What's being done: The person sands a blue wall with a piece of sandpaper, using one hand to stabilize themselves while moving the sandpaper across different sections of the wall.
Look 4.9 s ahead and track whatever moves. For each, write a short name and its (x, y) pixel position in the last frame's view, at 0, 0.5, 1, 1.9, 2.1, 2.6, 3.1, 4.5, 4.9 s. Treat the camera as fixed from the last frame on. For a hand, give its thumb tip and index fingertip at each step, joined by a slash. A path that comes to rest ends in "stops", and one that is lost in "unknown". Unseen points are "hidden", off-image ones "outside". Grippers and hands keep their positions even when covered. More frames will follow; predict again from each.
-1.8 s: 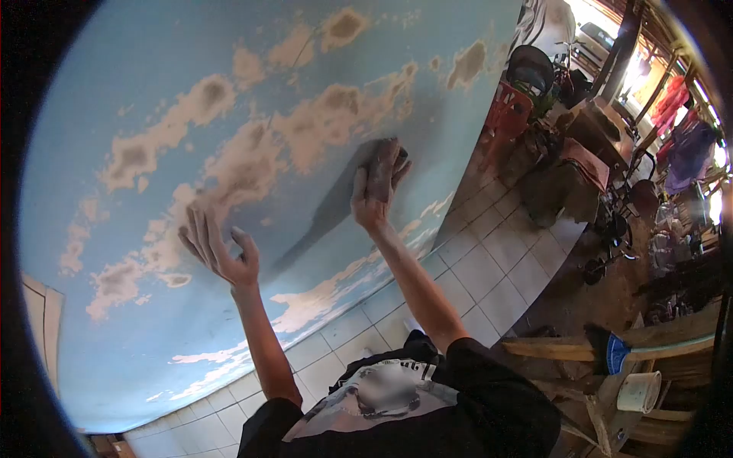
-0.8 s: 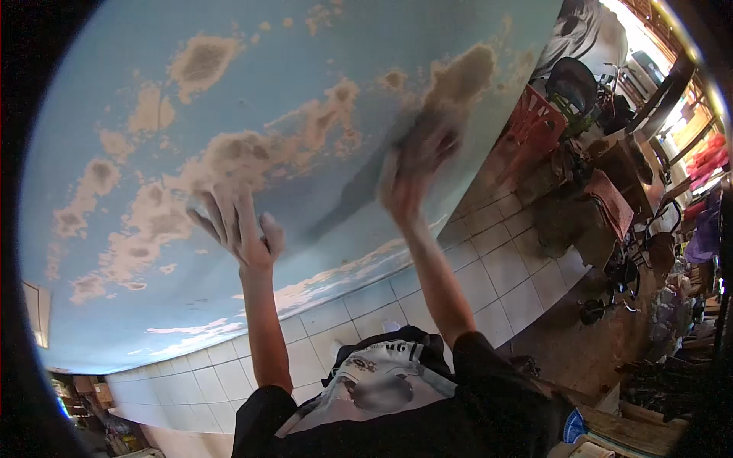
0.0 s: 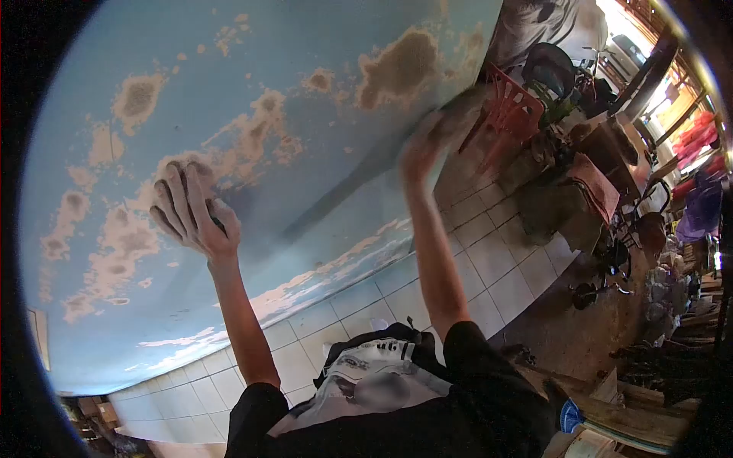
folded brown sandpaper: (460, 112) (411, 146) (350, 185) (371, 135) (371, 151) (315, 197) (260, 211) (257, 222) (322, 174)
left hand: (210, 200)/(189, 166) (210, 208)/(194, 174) (211, 207)/(198, 173) (210, 205)/(203, 172) (210, 205)/(204, 172) (211, 207)/(203, 171) (180, 256)/(151, 239) (169, 255)/(143, 238) (169, 256)/(142, 241)
right hand: (422, 124)/(453, 111) (386, 144)/(417, 126) (325, 187)/(347, 150) (336, 171)/(351, 132) (342, 168)/(352, 134) (313, 209)/(306, 184) (275, 216)/(260, 195) (263, 229)/(259, 202) (299, 197)/(312, 162)

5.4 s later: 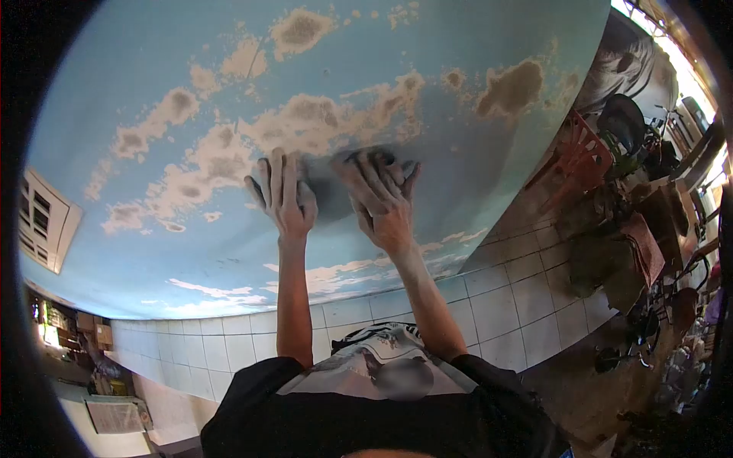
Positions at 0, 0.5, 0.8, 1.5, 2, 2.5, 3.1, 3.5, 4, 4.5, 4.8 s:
folded brown sandpaper: (374, 171) (421, 157) (381, 166) (370, 163) (390, 171) (402, 171) (524, 156) (523, 155) (456, 69) (438, 71) (435, 94)
left hand: (295, 186)/(283, 156) (298, 184)/(291, 155) (300, 184)/(293, 156) (300, 184)/(297, 158) (296, 185)/(299, 158) (295, 186)/(296, 157) (293, 187)/(290, 157) (292, 191)/(291, 161) (282, 147)/(277, 114) (274, 148)/(281, 115) (273, 148)/(283, 117)
right hand: (369, 190)/(374, 161) (372, 181)/(378, 150) (360, 191)/(363, 154) (364, 195)/(356, 161) (365, 189)/(364, 161) (389, 192)/(390, 161) (485, 170)/(496, 142) (493, 166)/(502, 147) (416, 100)/(415, 62) (405, 93)/(395, 55) (406, 123)/(402, 86)

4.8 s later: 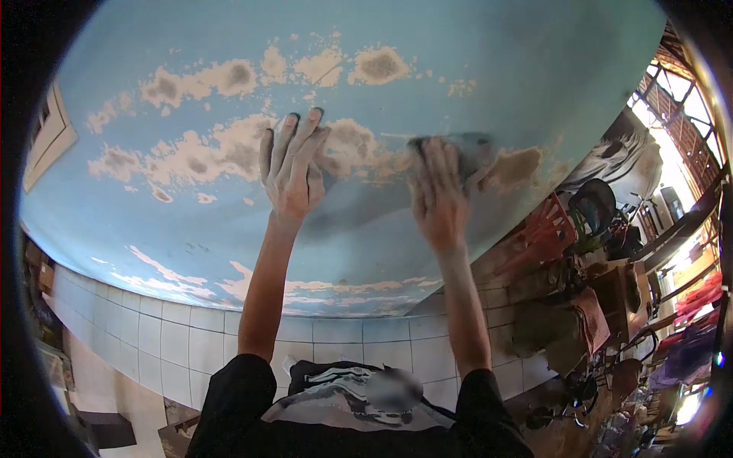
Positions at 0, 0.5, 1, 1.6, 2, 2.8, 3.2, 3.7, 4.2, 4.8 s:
folded brown sandpaper: (452, 156) (495, 182) (461, 224) (278, 215) (356, 225) (331, 216) (317, 208) (367, 221) (356, 227) (372, 233)
left hand: (301, 155)/(322, 131) (306, 155)/(323, 133) (219, 200)/(209, 171) (188, 254)/(177, 230) (137, 230)/(126, 210) (216, 173)/(221, 149) stops
right hand: (420, 172)/(428, 139) (471, 179)/(504, 163) (453, 215)/(479, 216) (260, 228)/(263, 199) (332, 227)/(357, 215) (327, 224)/(342, 202) (331, 230)/(337, 208) (343, 230)/(351, 210) (338, 235)/(343, 212) (356, 238)/(366, 220)

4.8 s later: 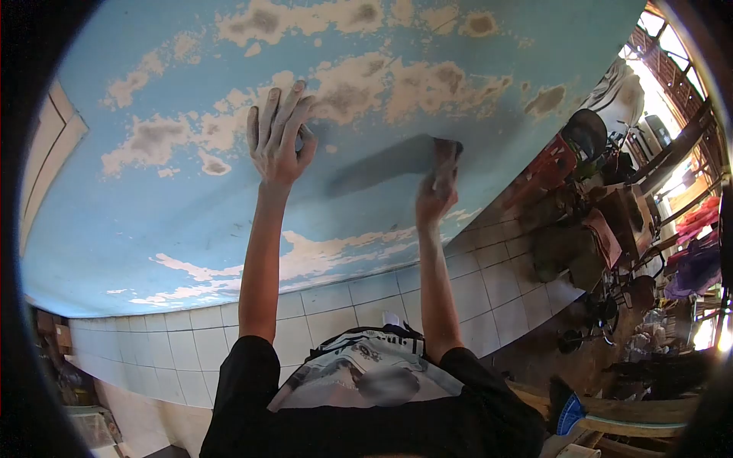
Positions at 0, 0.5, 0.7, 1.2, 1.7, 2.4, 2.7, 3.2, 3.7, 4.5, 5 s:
folded brown sandpaper: (444, 164) (413, 158) (432, 159) (448, 159) (425, 155) (421, 150) (430, 151) (447, 153) (419, 147) (458, 158) (443, 151)
left hand: (296, 124)/(309, 99) (297, 125)/(309, 100) (297, 125)/(308, 100) (295, 125)/(305, 101) (327, 129)/(345, 104) (336, 131)/(351, 103) (339, 134)/(355, 103) (345, 141)/(337, 110) (345, 145)/(325, 115) (338, 151)/(325, 116) (346, 151)/(337, 119)
right hand: (428, 172)/(438, 154) (417, 171)/(417, 146) (424, 172)/(428, 144) (430, 170)/(435, 145) (421, 173)/(420, 147) (414, 167)/(410, 145) (418, 163)/(418, 140) (432, 162)/(432, 141) (421, 167)/(416, 147) (439, 162)/(438, 146) (438, 162)/(435, 146)

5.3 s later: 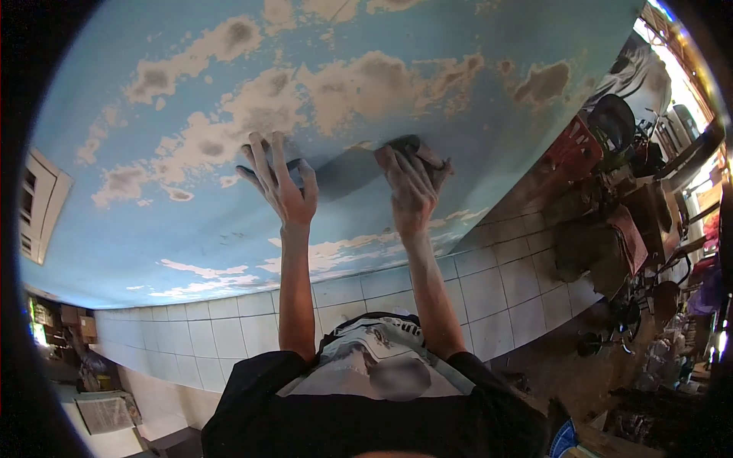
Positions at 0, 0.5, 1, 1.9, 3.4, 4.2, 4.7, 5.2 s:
folded brown sandpaper: (410, 158) (400, 153) (410, 152) (412, 158) (436, 154) (409, 150) (422, 148) (425, 154)
right hand: (409, 179)/(404, 157) (398, 171)/(390, 153) (395, 168)/(391, 153) (404, 171)/(402, 151) (422, 163)/(417, 142) (399, 161)/(396, 144) (401, 159)/(400, 143) (407, 165)/(398, 145)

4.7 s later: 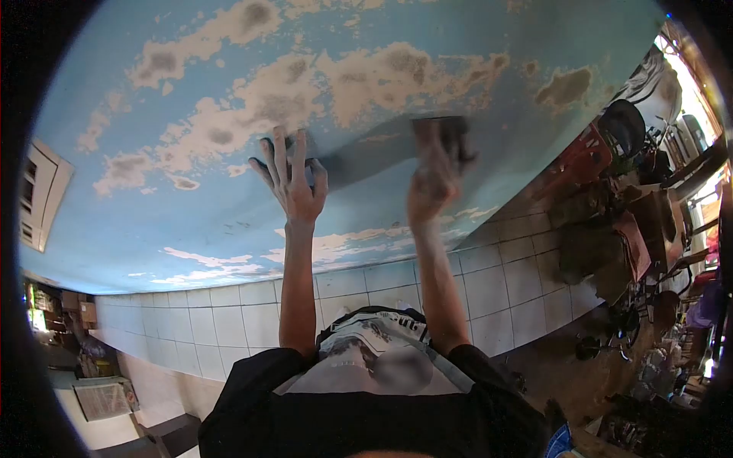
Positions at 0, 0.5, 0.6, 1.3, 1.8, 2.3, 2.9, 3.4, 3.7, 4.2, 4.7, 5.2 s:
folded brown sandpaper: (441, 145) (444, 151) (417, 148) (451, 151) (459, 147) (427, 149) (458, 157) (405, 152) (422, 150) (385, 156) (424, 156) (431, 153)
right hand: (419, 155)/(418, 138) (424, 161)/(416, 141) (418, 162)/(408, 142) (424, 160)/(414, 143) (429, 150)/(424, 137) (417, 161)/(411, 149) (429, 165)/(427, 150) (389, 166)/(388, 150) (403, 161)/(403, 142) (391, 172)/(384, 152) (414, 167)/(407, 145) (411, 159)/(408, 141)

